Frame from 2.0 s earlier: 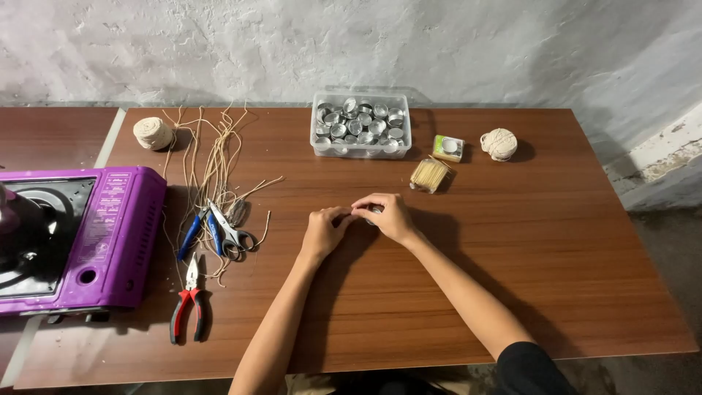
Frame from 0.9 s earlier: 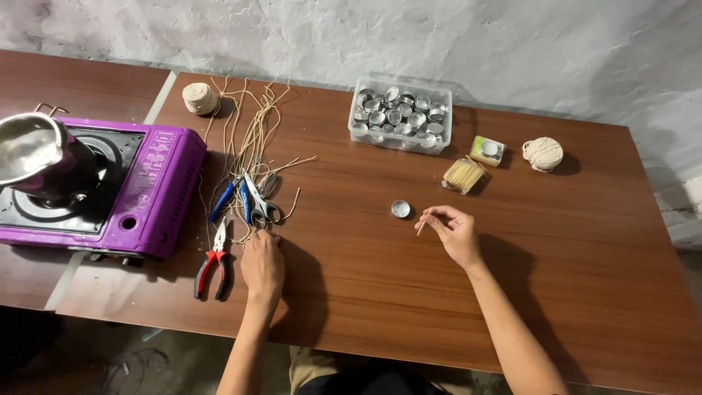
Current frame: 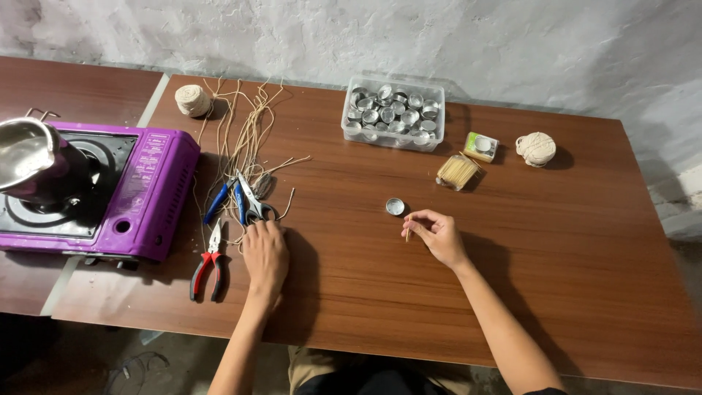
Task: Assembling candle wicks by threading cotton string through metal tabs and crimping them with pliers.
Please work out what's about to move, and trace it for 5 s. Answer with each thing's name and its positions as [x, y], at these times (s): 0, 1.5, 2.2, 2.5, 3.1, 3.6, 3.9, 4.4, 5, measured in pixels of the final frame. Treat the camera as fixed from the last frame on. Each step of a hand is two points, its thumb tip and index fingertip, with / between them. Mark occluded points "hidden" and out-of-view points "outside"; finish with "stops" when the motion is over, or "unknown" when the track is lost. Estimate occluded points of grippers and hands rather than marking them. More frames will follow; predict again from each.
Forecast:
wooden toothpick wick holder: [408, 232] [405, 209] [405, 210] [405, 210] [407, 210] [405, 223] [405, 230] [403, 236] [405, 227]
left hand: [282, 232]/[273, 234] [406, 213]/[403, 212] [405, 213]/[404, 211] [406, 215]/[404, 214] [406, 216]/[404, 216] [400, 218]/[398, 219] [401, 219]/[392, 224] [400, 223]/[391, 227] [406, 222]/[399, 221]
right hand: [404, 223]/[402, 218] [409, 212]/[408, 207] [408, 215]/[406, 208] [408, 215]/[406, 208] [410, 214]/[407, 210] [405, 225]/[403, 222] [406, 236]/[405, 231] [406, 244]/[403, 233] [406, 233]/[407, 224]

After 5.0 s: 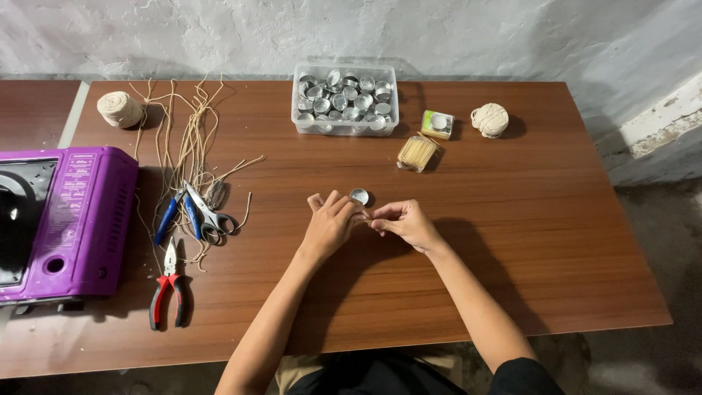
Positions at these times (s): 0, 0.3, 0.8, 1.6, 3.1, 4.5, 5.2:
right hand: [370, 224]/[370, 215] [369, 219]/[368, 212] [372, 220]/[372, 215] [378, 218]/[370, 213] [384, 213]/[381, 211] [372, 212]/[370, 214] [377, 214]/[371, 210]

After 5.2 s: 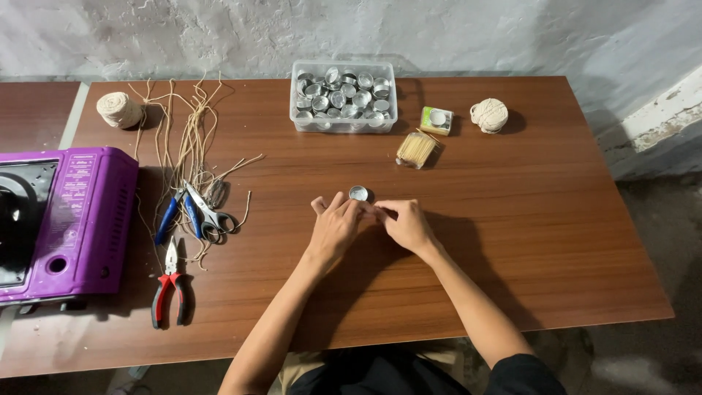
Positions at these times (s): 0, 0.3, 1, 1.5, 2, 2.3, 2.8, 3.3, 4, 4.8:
wooden toothpick wick holder: [373, 207] [371, 201] [366, 223] [369, 213] [368, 202] [365, 211] [366, 215] [363, 209] [364, 212] [368, 204]
left hand: [365, 212]/[367, 213] [364, 208]/[360, 212] [365, 216]/[356, 211] [352, 214]/[355, 221] [367, 203]/[347, 216] [363, 207]/[346, 212] [366, 211]/[353, 203] [362, 205]/[358, 192] [366, 209]/[366, 209] [364, 204]/[357, 191]
right hand: [376, 210]/[370, 207] [376, 202]/[373, 199] [371, 224]/[370, 229] [375, 215]/[367, 210] [372, 202]/[367, 200] [368, 210]/[364, 213] [370, 216]/[367, 218] [366, 210]/[365, 221] [365, 212]/[363, 222] [370, 207]/[366, 210]

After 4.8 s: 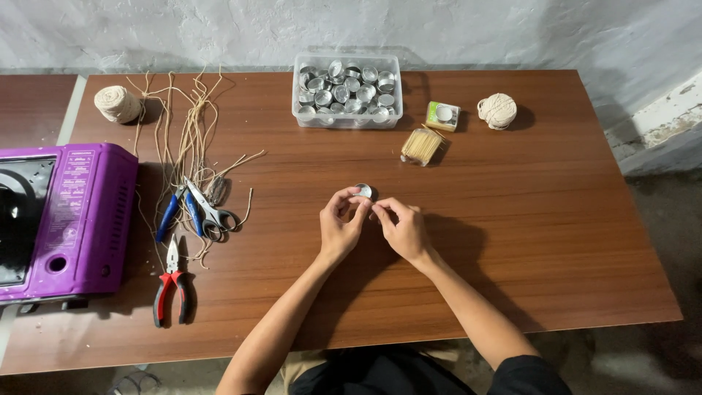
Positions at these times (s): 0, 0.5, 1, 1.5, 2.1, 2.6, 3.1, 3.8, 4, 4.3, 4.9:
wooden toothpick wick holder: [372, 203] [370, 203] [368, 205] [355, 222] stops
long length of cotton string: [245, 216] [245, 216] [245, 216] [247, 207] [268, 174] [333, 147] [330, 155] [322, 155] stops
dark-handled scissors: [212, 211] [212, 211] [212, 211] [212, 211] [212, 211] [212, 211] [212, 211] [204, 204] [207, 205] [213, 217] [382, 175]
left hand: [368, 203]/[361, 190] [367, 203]/[357, 189] [362, 205]/[356, 191] [246, 203]/[233, 204] [284, 175]/[278, 172] [320, 162]/[319, 157] [282, 167]/[284, 154] [247, 216]/[217, 214] [246, 215]/[214, 215] [246, 228]/[209, 217] [391, 212]/[371, 172]
right hand: [374, 207]/[370, 209] [372, 205]/[367, 207] [370, 210]/[369, 206] [355, 226]/[354, 220] [352, 198]/[350, 181] [357, 138]/[356, 137] [375, 153]/[375, 143] [352, 182]/[351, 172] [345, 193]/[341, 184] [317, 229]/[308, 217] [382, 201]/[389, 172]

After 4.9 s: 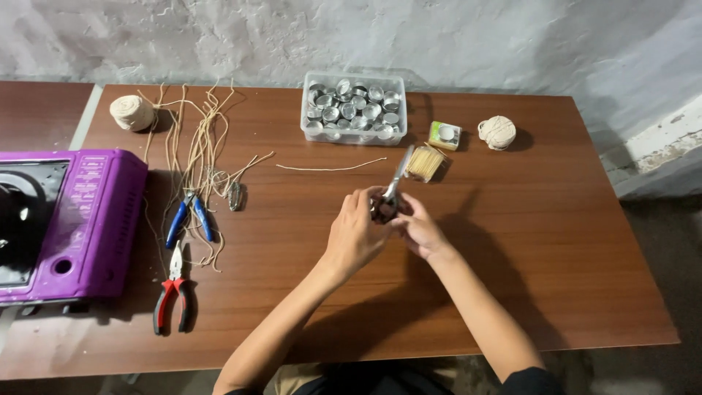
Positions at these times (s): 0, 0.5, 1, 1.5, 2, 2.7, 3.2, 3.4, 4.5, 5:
wooden toothpick wick holder: [359, 239] [359, 239] [359, 239] [359, 239] [359, 239] [359, 239] [359, 239] [359, 239] [367, 230] [380, 230]
long length of cotton string: [331, 169] [327, 171] [329, 176] [327, 178] [329, 180] [318, 158] stops
dark-handled scissors: [391, 193] [421, 193] [391, 184] [384, 185] [385, 190] [403, 196] [359, 170] [305, 171] [274, 214] [274, 214]
short cut wick piece: hidden hidden hidden hidden [386, 175] [386, 175] [385, 178] [385, 179] [387, 230] [391, 231]
left hand: [397, 229]/[379, 190] [371, 163]/[363, 159] [372, 166]/[372, 167] [367, 170]/[369, 171] [370, 176]/[370, 175] [356, 158]/[357, 147] [378, 188]/[372, 176] [321, 190]/[310, 177] [356, 231]/[352, 227] [373, 232]/[374, 226]
right hand: [388, 219]/[395, 190] [417, 197]/[405, 208] [382, 196]/[382, 199] [376, 201]/[377, 203] [377, 206]/[379, 207] [395, 208]/[392, 214] [367, 194]/[363, 176] [390, 177]/[384, 170] [392, 231]/[391, 232] [390, 228]/[390, 229]

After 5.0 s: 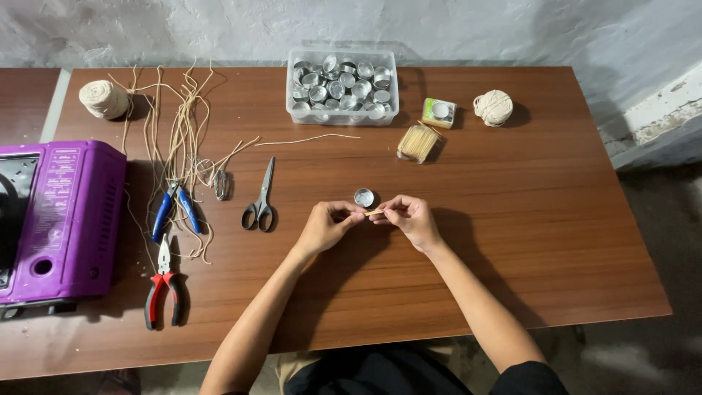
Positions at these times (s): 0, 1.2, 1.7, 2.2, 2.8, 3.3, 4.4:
short cut wick piece: [384, 214] [386, 213] [386, 214] [381, 212] [375, 210] [368, 212] [368, 213]
right hand: [383, 211]/[383, 212] [383, 218]/[388, 214] [383, 218]/[385, 210] [382, 213]/[381, 208] [378, 212]/[377, 207] [371, 214]/[369, 211] [372, 211]/[369, 211]

